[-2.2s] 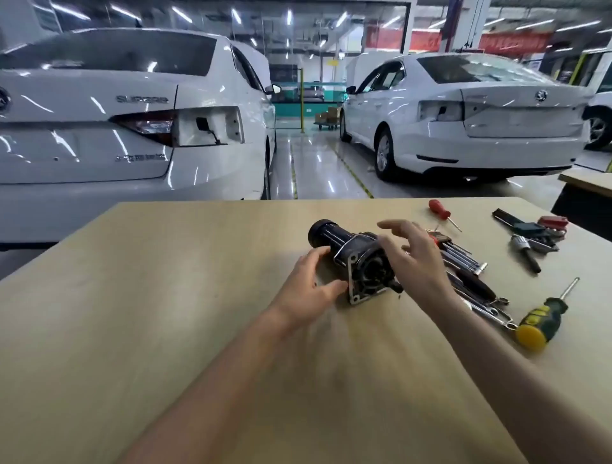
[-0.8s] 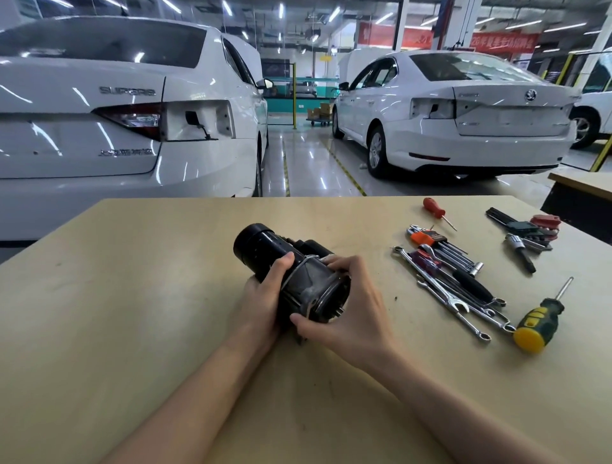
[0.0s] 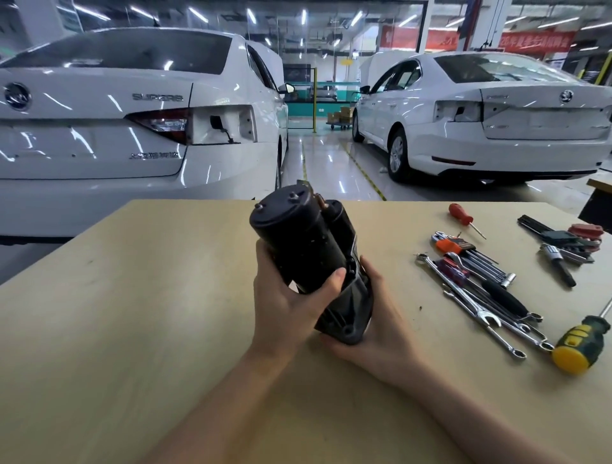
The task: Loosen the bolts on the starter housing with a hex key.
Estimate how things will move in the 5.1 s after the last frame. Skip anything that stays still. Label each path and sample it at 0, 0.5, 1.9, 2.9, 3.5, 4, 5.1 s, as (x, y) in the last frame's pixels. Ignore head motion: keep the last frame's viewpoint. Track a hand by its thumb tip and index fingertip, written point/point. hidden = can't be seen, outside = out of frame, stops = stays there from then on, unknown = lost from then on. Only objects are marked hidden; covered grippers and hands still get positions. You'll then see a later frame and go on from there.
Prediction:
black starter motor: (316, 260) (312, 259) (303, 285) (311, 291) (309, 291) (305, 291) (299, 285)
silver combination wrench: (455, 288) (455, 288) (455, 288) (440, 283) (428, 288) stops
left hand: (340, 269)/(296, 224) (336, 261)/(295, 224) (290, 253)/(317, 259) (305, 260)/(302, 291) (301, 256)/(293, 286) (284, 255)/(274, 296) (295, 286)/(298, 266)
right hand: (319, 337)/(355, 256) (324, 338)/(354, 254) (293, 348)/(341, 250) (424, 299)/(444, 295) (491, 302)/(487, 297) (489, 305)/(497, 305) (353, 278)/(344, 272)

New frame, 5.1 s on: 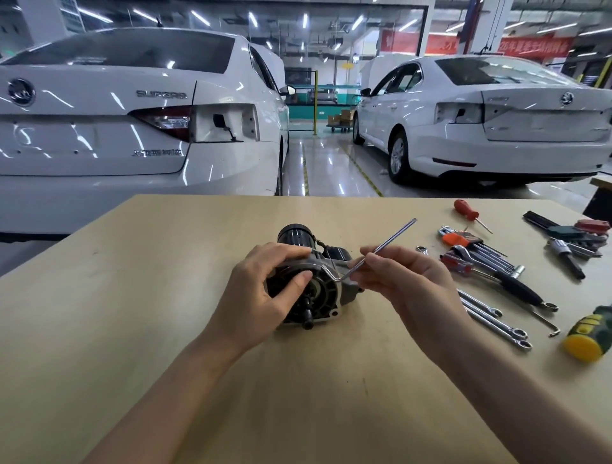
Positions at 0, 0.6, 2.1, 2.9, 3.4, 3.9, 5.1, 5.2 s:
black starter motor: (311, 271) (310, 270) (309, 271) (303, 254) (308, 271) stops
long silver hex key: (375, 252) (370, 262) (344, 235) (263, 276) (377, 258) (374, 279) (353, 281) (354, 281)
left hand: (307, 272)/(310, 251) (331, 287)/(317, 257) (326, 281)/(313, 251) (225, 238)/(277, 242) (323, 290)/(319, 255) (334, 284)/(320, 251) (332, 273)/(319, 249) (332, 273)/(318, 249)
right hand: (368, 261)/(358, 257) (358, 269)/(354, 266) (330, 254)/(330, 243) (293, 290)/(265, 269) (366, 262)/(369, 259) (358, 276)/(358, 277) (358, 287)/(360, 281) (360, 288)/(363, 282)

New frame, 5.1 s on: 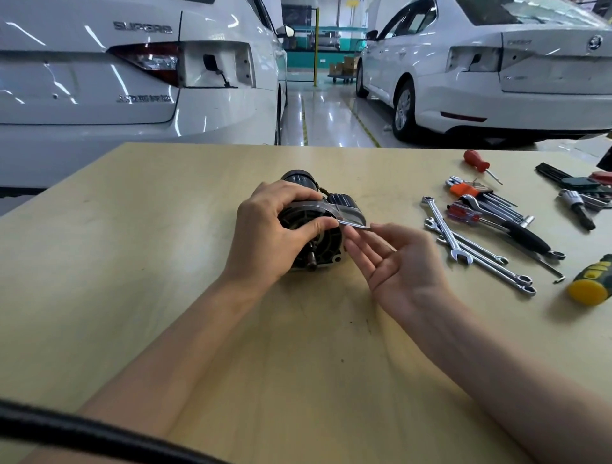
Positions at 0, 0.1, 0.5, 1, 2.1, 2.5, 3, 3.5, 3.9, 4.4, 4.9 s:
black starter motor: (314, 216) (313, 215) (313, 215) (313, 215) (315, 215) (314, 214) (312, 214) (301, 216) (301, 216) (309, 215) (310, 214)
long silver hex key: (358, 226) (359, 226) (354, 232) (357, 226) (351, 235) (350, 233) (354, 169) (275, 234) (357, 184) (379, 215) (377, 218)
left hand: (337, 217)/(323, 191) (336, 217)/(322, 191) (333, 220)/(321, 192) (345, 219)/(322, 192) (339, 225)/(325, 194) (339, 225)/(325, 195) (337, 221)/(322, 194) (234, 195)/(264, 178) (241, 187)/(273, 179) (329, 235)/(321, 191) (341, 224)/(319, 192)
right hand: (363, 232)/(366, 225) (365, 233)/(369, 226) (359, 241)/(359, 230) (361, 230)/(366, 227) (351, 240)/(351, 238) (354, 232)/(350, 239) (341, 190)/(343, 158) (306, 229)/(290, 226) (344, 200)/(335, 195) (366, 209)/(364, 214) (366, 212)/(363, 215)

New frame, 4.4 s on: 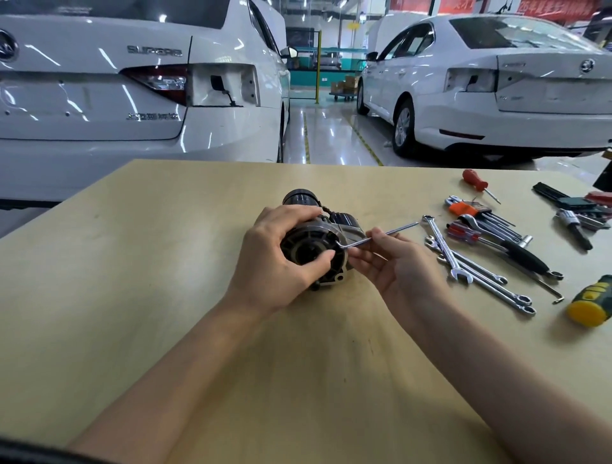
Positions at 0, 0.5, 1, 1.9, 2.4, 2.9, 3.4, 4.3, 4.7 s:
black starter motor: (314, 236) (314, 235) (301, 238) (313, 236) (313, 236) (312, 237) (301, 229) (312, 236) (311, 237)
long silver hex key: (381, 235) (378, 238) (288, 219) (381, 231) (379, 236) (374, 205) (280, 260) (382, 230) (380, 234)
left hand: (332, 255)/(324, 213) (344, 245)/(323, 213) (217, 190)/(276, 195) (310, 241)/(317, 209) (346, 248)/(318, 219) (330, 234)/(317, 218) (235, 224)/(267, 213) (332, 249)/(316, 218) (345, 252)/(322, 217)
right hand: (368, 229)/(366, 234) (368, 232)/(365, 235) (302, 231)/(287, 216) (380, 230)/(377, 224) (374, 234)/(374, 232) (365, 212)/(361, 209) (302, 254)/(281, 254) (377, 230)/(379, 224) (376, 235)/(378, 224)

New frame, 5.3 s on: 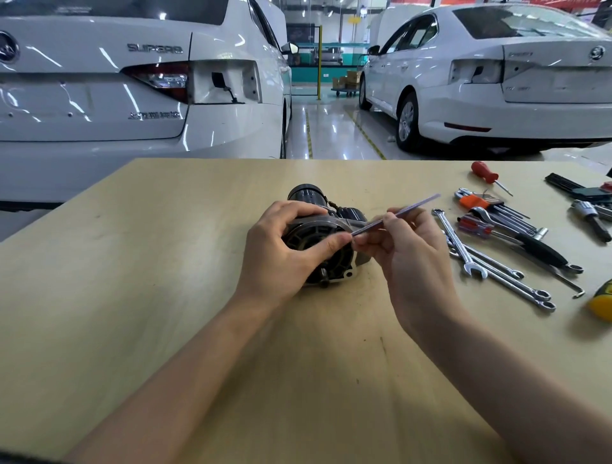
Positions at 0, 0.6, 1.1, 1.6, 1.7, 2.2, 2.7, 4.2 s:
black starter motor: (318, 232) (304, 226) (320, 231) (321, 231) (322, 232) (315, 236) (305, 231) (305, 231)
long silver hex key: (393, 215) (281, 246) (389, 219) (388, 225) (389, 226) (358, 181) (284, 255) (305, 205)
left hand: (347, 232)/(328, 214) (226, 201)/(275, 203) (339, 249)/(333, 212) (359, 241)/(332, 212) (356, 240)/(330, 211) (271, 196)/(308, 201) (217, 209)/(259, 209) (245, 202)/(288, 195)
right hand: (386, 216)/(388, 213) (313, 245)/(288, 241) (389, 222)/(388, 209) (385, 228)/(388, 215) (386, 231)/(388, 216) (352, 202)/(352, 181) (313, 248)/(294, 250) (325, 218)/(313, 204)

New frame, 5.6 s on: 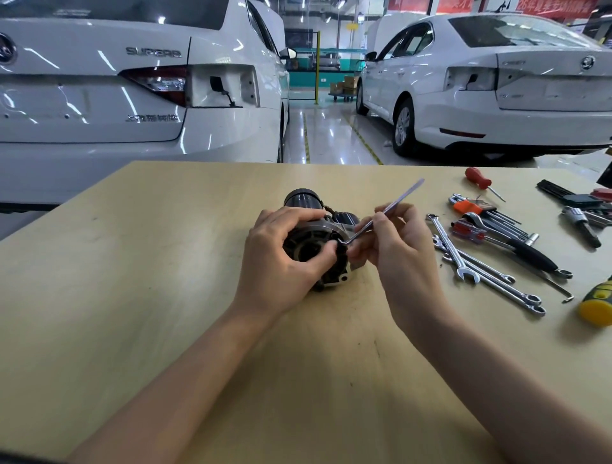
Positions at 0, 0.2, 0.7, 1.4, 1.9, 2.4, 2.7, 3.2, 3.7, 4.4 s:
black starter motor: (316, 237) (312, 239) (305, 237) (316, 237) (316, 239) (316, 240) (317, 241) (305, 240) (306, 245) (316, 239)
long silver hex key: (382, 213) (348, 191) (285, 258) (374, 212) (386, 220) (384, 222) (383, 214) (291, 219) (301, 207) (383, 218)
left hand: (332, 240)/(328, 212) (281, 227)/(309, 206) (222, 206)/(273, 197) (318, 241)/(324, 216) (319, 247)/(322, 213) (318, 244)/(323, 211) (319, 245)/(323, 212) (303, 242)/(317, 217) (232, 225)/(256, 215) (321, 244)/(321, 217)
right hand: (379, 215)/(378, 213) (344, 218)/(340, 199) (311, 253)/(307, 252) (364, 223)/(365, 220) (380, 218)/(383, 224) (377, 217)/(380, 225) (374, 211)/(375, 221) (320, 233)/(297, 207) (331, 228)/(316, 215) (373, 221)/(374, 222)

